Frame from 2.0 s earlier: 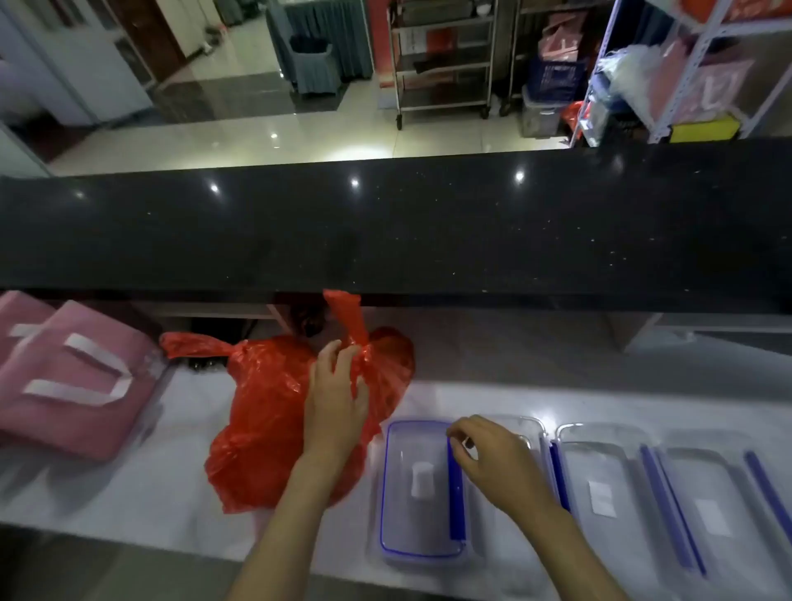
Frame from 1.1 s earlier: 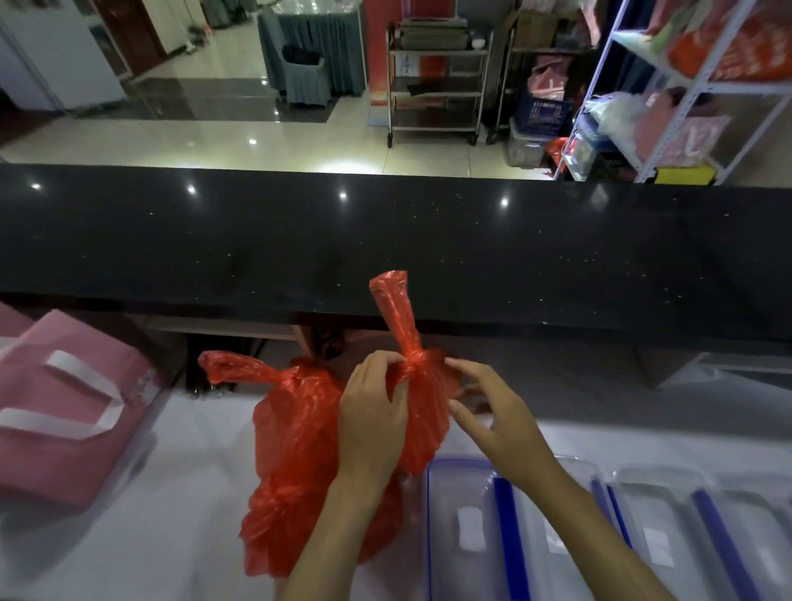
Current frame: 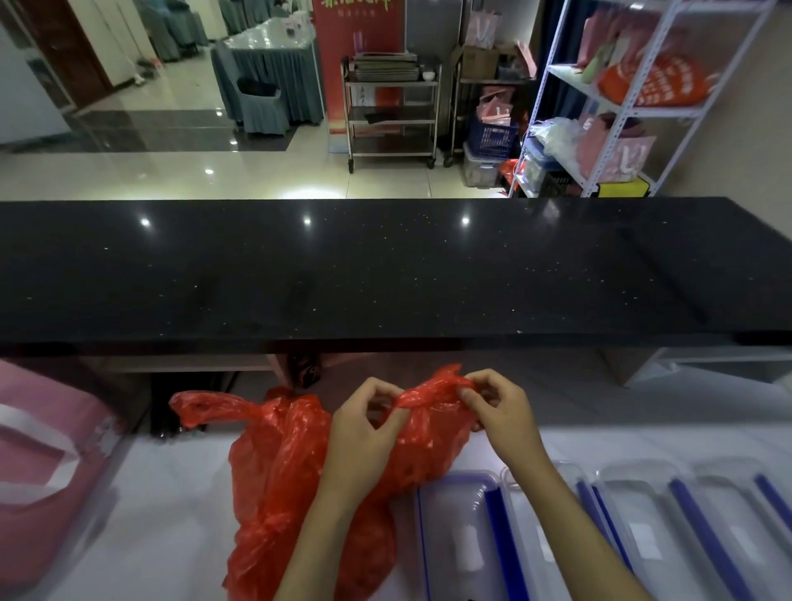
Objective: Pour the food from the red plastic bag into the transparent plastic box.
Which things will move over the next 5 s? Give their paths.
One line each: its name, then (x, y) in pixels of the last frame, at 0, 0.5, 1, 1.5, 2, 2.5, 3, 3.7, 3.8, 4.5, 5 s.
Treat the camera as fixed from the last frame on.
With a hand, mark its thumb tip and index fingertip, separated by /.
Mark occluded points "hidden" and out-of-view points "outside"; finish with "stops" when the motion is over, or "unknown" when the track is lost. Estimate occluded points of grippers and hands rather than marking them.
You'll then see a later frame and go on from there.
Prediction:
red plastic bag (fry sticks bag): (426, 436) (431, 428) (420, 426) (423, 435) (434, 452) (439, 425) (425, 413) (585, 476) (604, 492) (699, 561) (662, 560)
left hand: (408, 404)/(407, 403) (408, 398)/(415, 384) (355, 360)/(376, 349) (372, 393)/(375, 412) (348, 465)/(370, 453) (469, 473)/(399, 377) (413, 374)/(425, 349) (612, 382)/(603, 383) (593, 394)/(588, 383) outside/(671, 557) outside/(636, 571)
right hand: (458, 390)/(458, 390) (457, 385)/(463, 397) (471, 356)/(468, 366) (496, 383)/(485, 380) (536, 425)/(531, 414) (487, 369)/(478, 368) (441, 410)/(451, 332) (614, 466)/(604, 477) (632, 462)/(634, 485) (693, 484)/(683, 483) (656, 465)/(640, 469)

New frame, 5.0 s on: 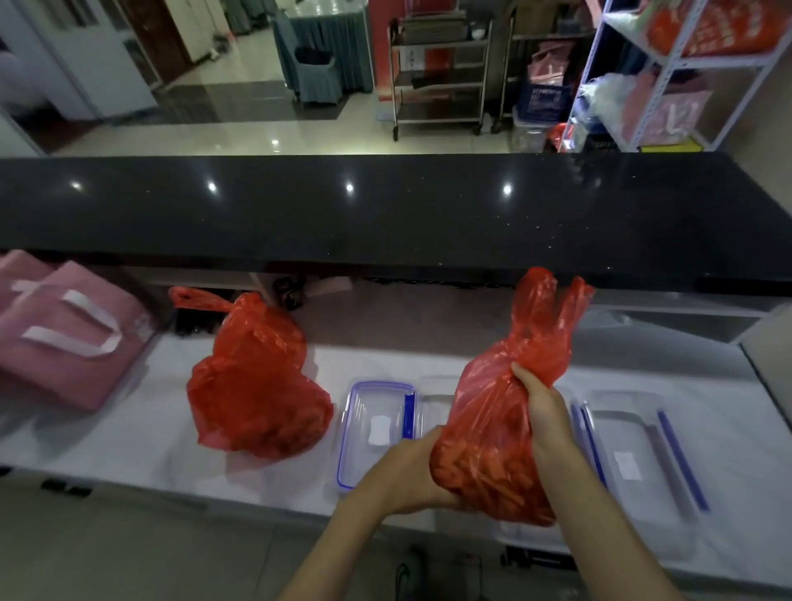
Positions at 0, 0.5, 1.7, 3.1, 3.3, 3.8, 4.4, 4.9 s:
red plastic bag (fry sticks bag): (495, 434) (498, 417) (474, 428) (458, 423) (459, 417) (459, 418) (450, 416) (450, 412)
left hand: (484, 504)/(470, 437) (470, 448)/(457, 424) (454, 450)/(453, 438) (409, 420)/(423, 434) (396, 405)/(412, 416) (394, 399)/(412, 405) (404, 391)/(410, 402) (399, 391)/(407, 404)
right hand: (505, 364)/(503, 372) (501, 382)/(509, 380) (472, 415)/(485, 412) (499, 406)/(489, 423) (508, 394)/(492, 404) (524, 409)/(510, 421) (502, 420)/(497, 418) (481, 423)/(486, 403)

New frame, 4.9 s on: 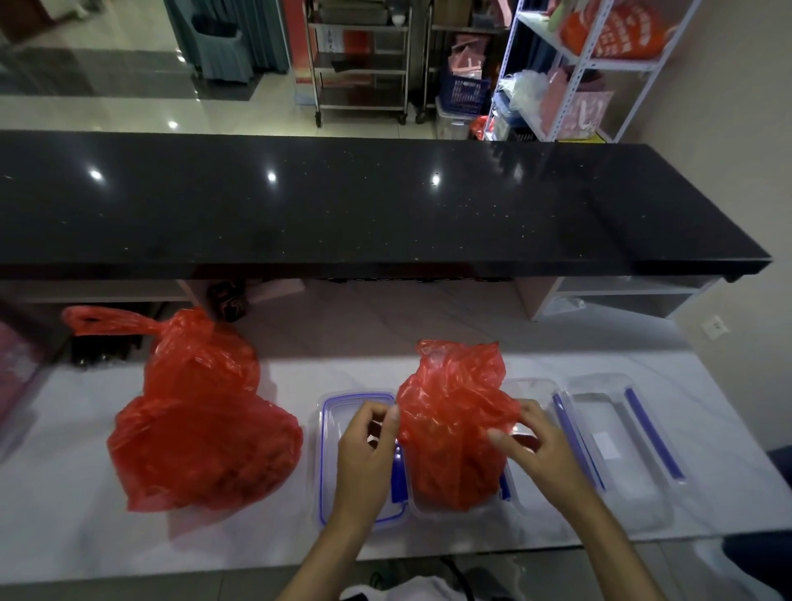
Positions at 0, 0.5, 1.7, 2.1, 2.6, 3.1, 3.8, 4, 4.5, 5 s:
red plastic bag (fry sticks bag): (454, 425) (457, 422) (468, 430) (472, 440) (469, 415) (472, 437) (466, 406) (466, 399) (456, 380) (449, 414)
left hand: (397, 410)/(405, 422) (403, 418)/(408, 415) (416, 433)/(421, 425) (448, 493)/(432, 448) (398, 433)/(408, 448) (445, 509)/(423, 438) (403, 443)/(410, 458) (408, 415)/(413, 434) (393, 386)/(410, 406) (433, 439)/(412, 455)
right hand: (488, 433)/(488, 409) (525, 403)/(516, 412) (520, 430)/(507, 423) (485, 495)/(494, 463) (523, 422)/(523, 445) (489, 502)/(497, 472) (505, 425)/(512, 450) (502, 402)/(514, 441) (466, 436)/(493, 389) (498, 421)/(504, 440)

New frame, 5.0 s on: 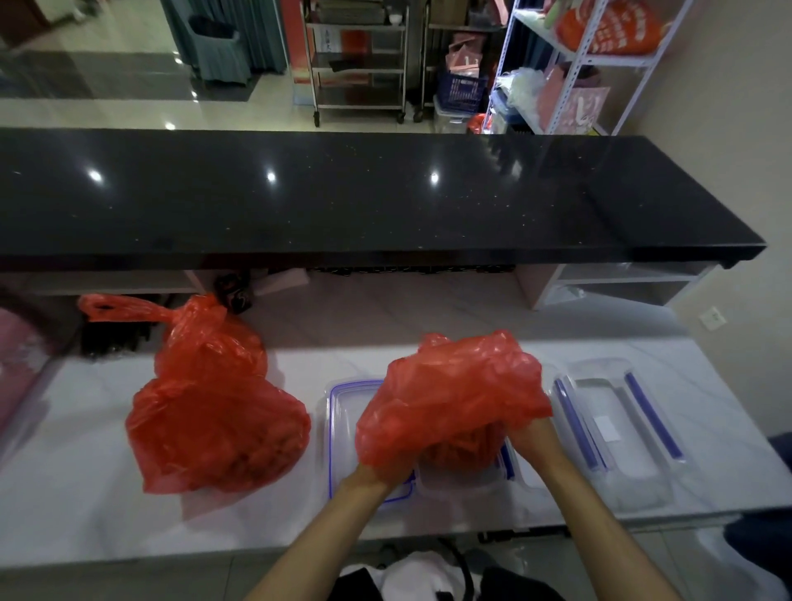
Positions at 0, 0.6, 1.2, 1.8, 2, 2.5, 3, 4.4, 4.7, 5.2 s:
red plastic bag (fry sticks bag): (454, 397) (460, 342) (485, 326) (497, 327) (499, 323) (502, 315) (501, 312) (477, 311) (464, 322) (426, 306)
left hand: (439, 420)/(419, 438) (436, 369)/(436, 372) (446, 343)/(444, 342) (420, 351)/(427, 353) (417, 350)/(425, 352) (410, 347)/(418, 346) (403, 345)/(410, 343) (411, 330)/(415, 320) (477, 380)/(448, 328) (384, 374)/(395, 318)
right hand: (502, 403)/(508, 420) (482, 361)/(481, 372) (486, 363)/(487, 364) (503, 366)/(503, 359) (503, 366)/(502, 360) (502, 366)/(504, 357) (511, 367)/(509, 356) (502, 349)/(518, 324) (476, 320)/(462, 327) (502, 319)/(516, 309)

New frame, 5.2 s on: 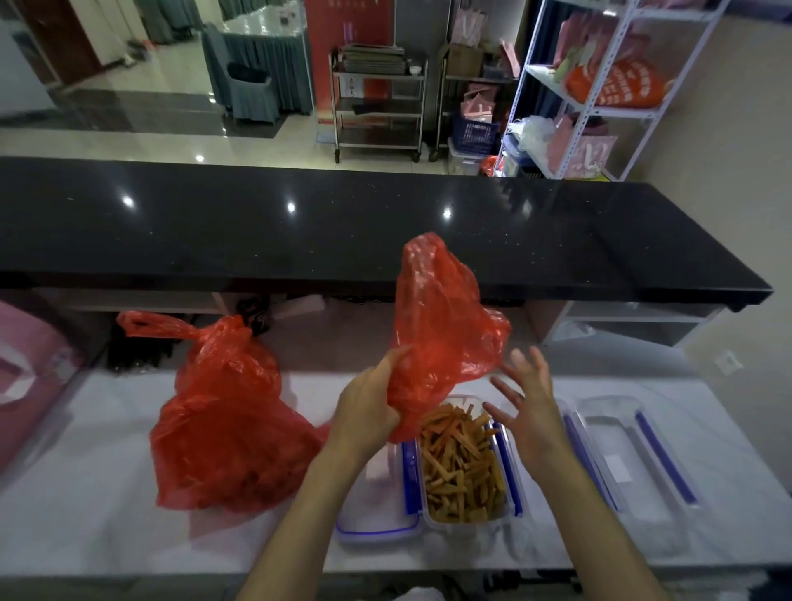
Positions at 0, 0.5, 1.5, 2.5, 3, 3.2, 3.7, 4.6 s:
red plastic bag (fry sticks bag): (439, 335) (437, 381) (418, 362) (420, 353) (403, 346) (389, 341) (391, 351) (401, 338)
left hand: (397, 399)/(409, 345) (366, 406)/(400, 365) (341, 372)/(368, 335) (391, 361)/(396, 354) (359, 357)/(363, 338) (365, 371)/(364, 324) (376, 366)/(367, 334) (274, 398)/(274, 375)
right hand: (512, 351)/(525, 342) (462, 370)/(464, 332) (472, 372)/(456, 364) (481, 358)/(469, 361) (452, 366)/(450, 326) (443, 358)/(432, 332) (431, 363)/(433, 328) (449, 425)/(444, 411)

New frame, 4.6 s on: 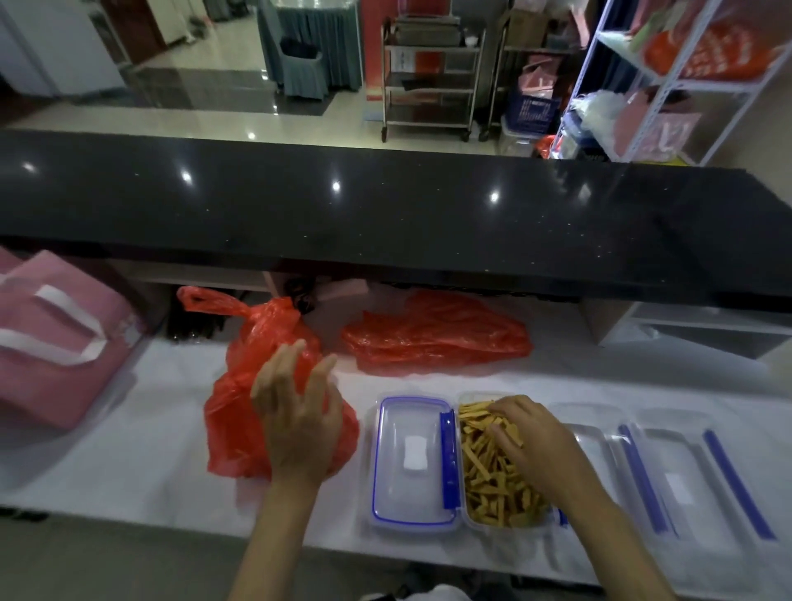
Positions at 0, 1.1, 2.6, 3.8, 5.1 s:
red plastic bag of food: (266, 421) (374, 400) (410, 403) (428, 347) (665, 462)
left hand: (319, 382)/(320, 360) (378, 333)/(343, 308) (418, 349)/(418, 344) (426, 306)/(445, 295) (684, 485)/(672, 446)
right hand: (494, 425)/(489, 410) (444, 415)/(432, 386) (474, 327)/(470, 335) (410, 412)/(430, 339) (686, 411)/(668, 413)

